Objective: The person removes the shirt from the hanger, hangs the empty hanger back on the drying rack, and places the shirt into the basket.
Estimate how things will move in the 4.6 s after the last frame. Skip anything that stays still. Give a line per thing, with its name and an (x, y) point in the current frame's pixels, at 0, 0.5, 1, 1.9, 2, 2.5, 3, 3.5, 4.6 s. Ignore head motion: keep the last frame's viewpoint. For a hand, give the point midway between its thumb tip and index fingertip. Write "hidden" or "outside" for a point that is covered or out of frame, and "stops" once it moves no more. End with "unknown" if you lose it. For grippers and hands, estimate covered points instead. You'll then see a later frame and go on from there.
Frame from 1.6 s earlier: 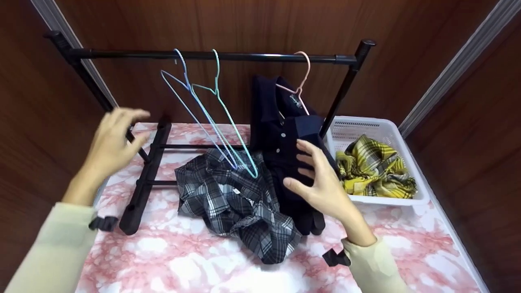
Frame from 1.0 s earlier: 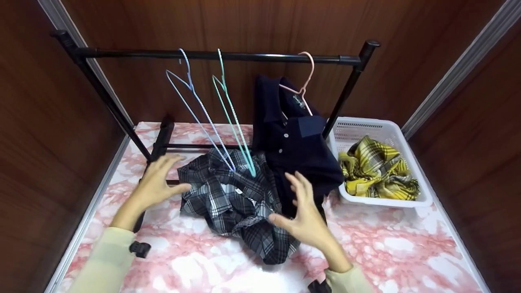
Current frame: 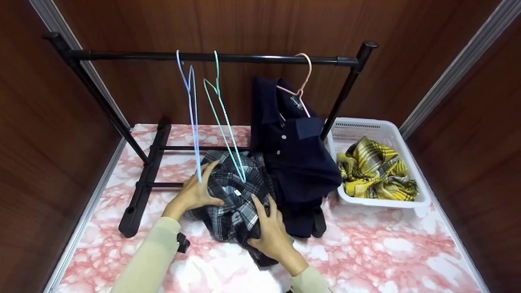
grey plaid shirt: (236, 202) (235, 199) (235, 199) (243, 212) (245, 214) (270, 213) (319, 188) (361, 182) hidden
left hand: (225, 179) (231, 180) (230, 186) (237, 211) (239, 213) (261, 206) (307, 180) (355, 170) unknown
right hand: (255, 214) (254, 206) (255, 204) (273, 211) (276, 212) (304, 205) (357, 180) (405, 168) unknown

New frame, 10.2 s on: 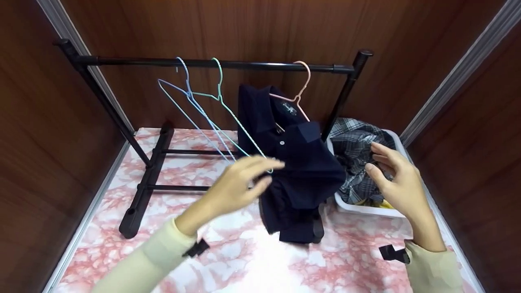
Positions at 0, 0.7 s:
left hand: (282, 169) (277, 102)

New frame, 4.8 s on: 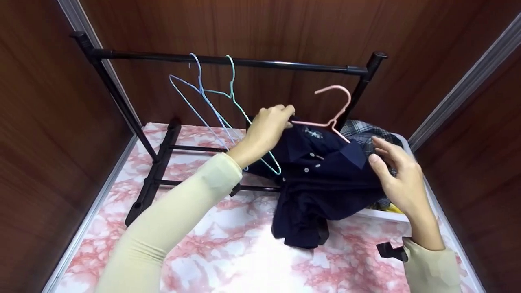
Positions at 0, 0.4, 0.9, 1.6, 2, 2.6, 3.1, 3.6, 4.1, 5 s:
navy polo shirt: (317, 179) (317, 184) (317, 186) (314, 188) (312, 188) (311, 187) (307, 186) (305, 184) stops
pink wire hanger: (331, 125) (332, 137) (328, 144) (326, 146) (323, 146) (324, 144) (323, 144) (320, 141) (322, 138) (309, 133)
left hand: (296, 117) (298, 129) (294, 136) (290, 143) (288, 143) (300, 142) (312, 140) (320, 138) (323, 135) (309, 131)
right hand: (375, 145) (367, 148) (354, 159) (354, 164) (354, 162) (352, 162) (349, 162) (344, 161) (340, 162) (345, 164)

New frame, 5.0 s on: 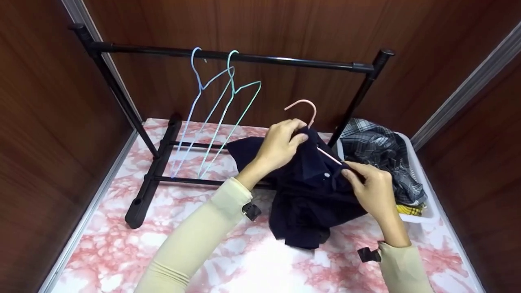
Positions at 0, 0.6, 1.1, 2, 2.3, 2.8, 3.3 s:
right hand: (348, 164) (369, 167) (378, 169) (375, 174) (377, 174) (376, 173) (375, 167)

